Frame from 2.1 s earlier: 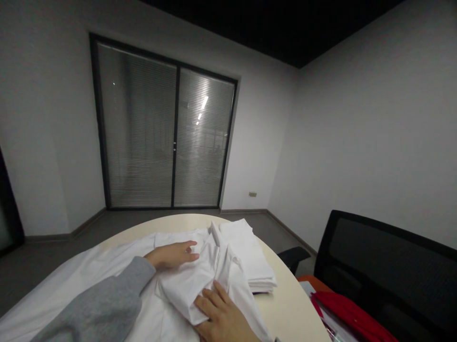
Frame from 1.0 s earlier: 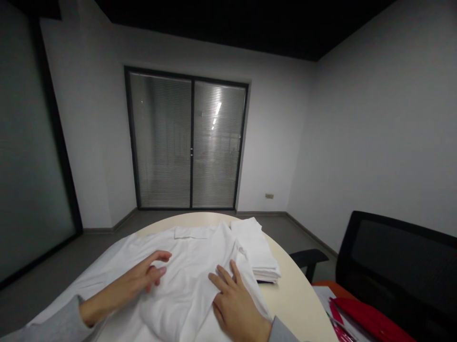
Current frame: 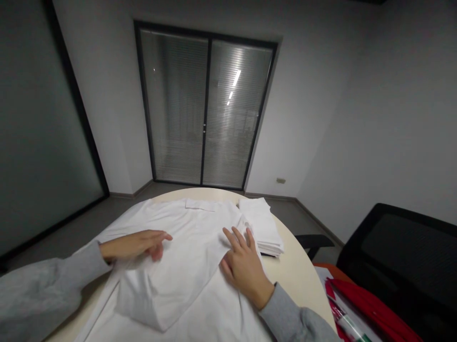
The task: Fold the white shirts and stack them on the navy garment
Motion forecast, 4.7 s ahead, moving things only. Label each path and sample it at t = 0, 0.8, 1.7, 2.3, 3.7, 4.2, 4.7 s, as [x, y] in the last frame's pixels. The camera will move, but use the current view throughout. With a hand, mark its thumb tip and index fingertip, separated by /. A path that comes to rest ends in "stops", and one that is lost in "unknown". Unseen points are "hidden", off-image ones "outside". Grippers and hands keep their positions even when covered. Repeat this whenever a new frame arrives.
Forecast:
white collared shirt: [182, 271] [208, 256] [207, 253] [211, 253] [189, 271] [184, 272] [189, 270]
left hand: [168, 237]/[174, 243] [239, 197]/[235, 193] [241, 196]/[237, 192] [244, 200]/[243, 199] [154, 281]/[135, 281] [117, 303]/[152, 264] [191, 242]/[194, 237]
right hand: [222, 260]/[225, 263] [254, 226]/[250, 223] [258, 226]/[253, 228] [257, 229]/[250, 225] unknown

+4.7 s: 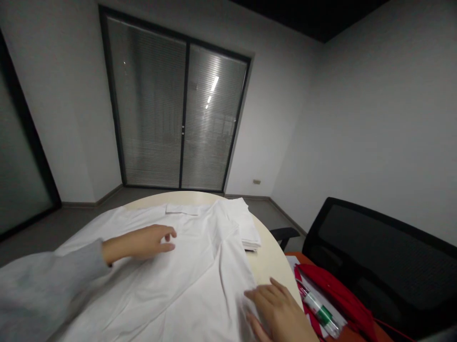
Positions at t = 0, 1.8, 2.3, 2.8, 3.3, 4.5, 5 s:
white collared shirt: [171, 277] [170, 264] [180, 265] [196, 259] [189, 263] [152, 287] [155, 286]
left hand: [172, 248]/[176, 242] [128, 262]/[125, 269] [186, 219]/[184, 217] [223, 199]/[221, 197] [219, 203]/[220, 196] [66, 235]/[55, 237] [76, 218]/[72, 215]
right hand: [253, 314]/[242, 299] [239, 226]/[237, 225] [241, 227]/[238, 221] [243, 226]/[238, 219] [243, 227]/[237, 221] [170, 281]/[162, 268] [169, 283]/[162, 268]

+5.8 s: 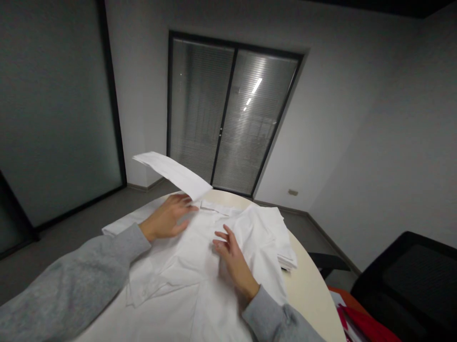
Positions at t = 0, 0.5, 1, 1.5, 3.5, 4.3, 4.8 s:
white collared shirt: [196, 276] [201, 276] [193, 283] [191, 289] [194, 296] [194, 294] [196, 278]
left hand: [186, 221]/[197, 212] [184, 279]/[197, 266] [184, 280]/[197, 265] [181, 266]/[184, 260] [167, 228]/[165, 224] [145, 300]/[160, 275] [142, 295]/[155, 276]
right hand: [219, 242]/[223, 226] [218, 239]/[237, 219] [189, 234]/[195, 228] [260, 220]/[255, 220] [267, 300]/[260, 304] stops

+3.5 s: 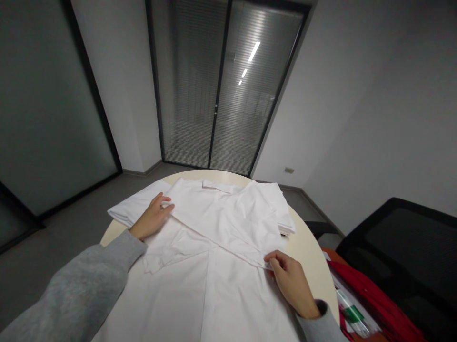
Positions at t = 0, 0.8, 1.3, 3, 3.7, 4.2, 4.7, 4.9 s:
white collared shirt: [207, 261] [206, 260] [207, 247] [219, 230] [219, 226] [220, 228] stops
left hand: [174, 206]/[171, 203] [163, 267]/[173, 247] [159, 264]/[168, 248] [209, 178]/[208, 173] [209, 180]/[210, 176] [211, 179]/[211, 176] [211, 180]/[212, 180] [208, 178]/[212, 181]
right hand: [272, 260]/[265, 263] [272, 261]/[265, 264] [271, 259]/[266, 263] [256, 213]/[256, 209] [232, 183]/[234, 181] stops

